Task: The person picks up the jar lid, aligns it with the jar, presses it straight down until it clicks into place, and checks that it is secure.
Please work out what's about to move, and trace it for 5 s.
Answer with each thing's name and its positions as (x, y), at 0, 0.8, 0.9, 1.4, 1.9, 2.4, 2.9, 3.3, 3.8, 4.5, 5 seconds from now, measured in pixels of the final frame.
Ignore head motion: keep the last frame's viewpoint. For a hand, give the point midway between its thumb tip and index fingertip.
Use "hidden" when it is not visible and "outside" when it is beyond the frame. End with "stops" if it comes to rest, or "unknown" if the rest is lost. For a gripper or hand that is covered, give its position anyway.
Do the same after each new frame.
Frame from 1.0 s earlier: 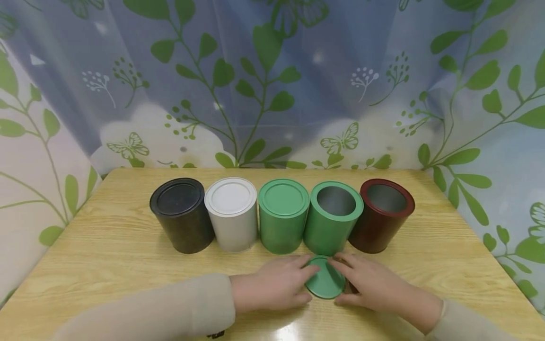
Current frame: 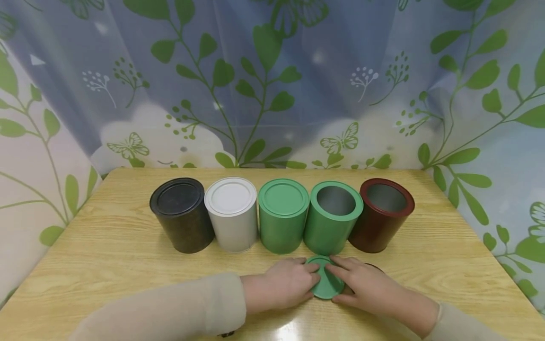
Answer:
green jar lid: (324, 278) (324, 267) (326, 263) (336, 237) (341, 217) (339, 210) (335, 202) (335, 199) stops
left hand: (313, 280) (314, 271) (316, 268) (325, 243) (332, 224) (335, 216) (334, 207) (333, 203) stops
right hand: (326, 276) (329, 268) (331, 266) (345, 242) (346, 225) (344, 216) (341, 210) (340, 207) (338, 204) (335, 201) unknown

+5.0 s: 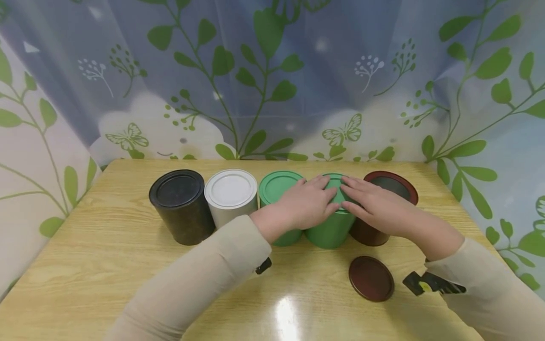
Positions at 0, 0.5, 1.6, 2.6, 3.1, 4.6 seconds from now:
left hand: (336, 196) (336, 198) (339, 194) (327, 203) (328, 203) (347, 194)

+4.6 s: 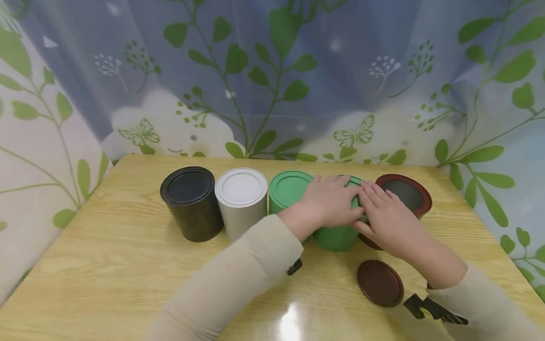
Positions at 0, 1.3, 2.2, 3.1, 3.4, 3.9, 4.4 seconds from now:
left hand: (359, 196) (335, 195) (340, 218) (335, 207) (347, 228) (353, 263) (363, 284)
right hand: (349, 205) (350, 205) (352, 208) (347, 212) (359, 226) (374, 261) (380, 283)

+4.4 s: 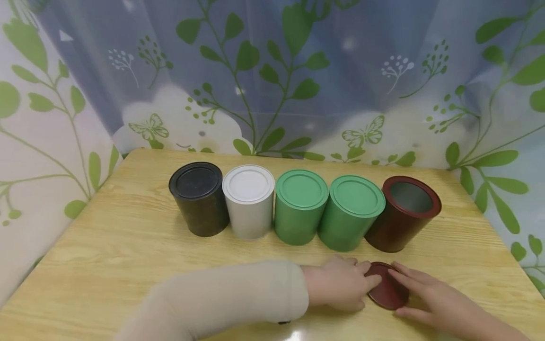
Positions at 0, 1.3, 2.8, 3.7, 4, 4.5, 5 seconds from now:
dark red jar lid: (387, 285) (398, 276) (413, 196) (418, 208) (419, 216) (417, 212) (418, 211)
dark red jar: (404, 214) (404, 214) (404, 214) (407, 229) (408, 236) (404, 233) (403, 232)
left hand: (368, 285) (382, 281) (405, 209) (411, 218) (409, 224) (407, 216) (408, 215)
right hand: (386, 284) (394, 276) (406, 201) (414, 211) (413, 217) (410, 212) (411, 211)

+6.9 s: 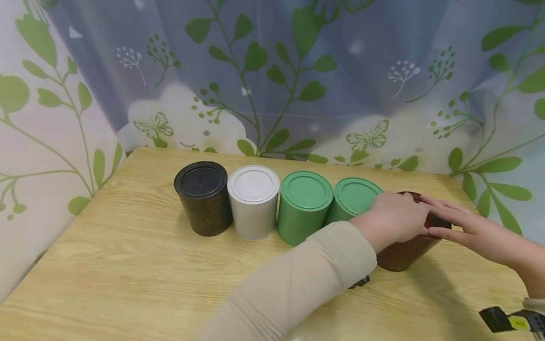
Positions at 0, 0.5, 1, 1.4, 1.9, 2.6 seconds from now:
left hand: (423, 221) (425, 220) (416, 225) (412, 225) (411, 227) (412, 230)

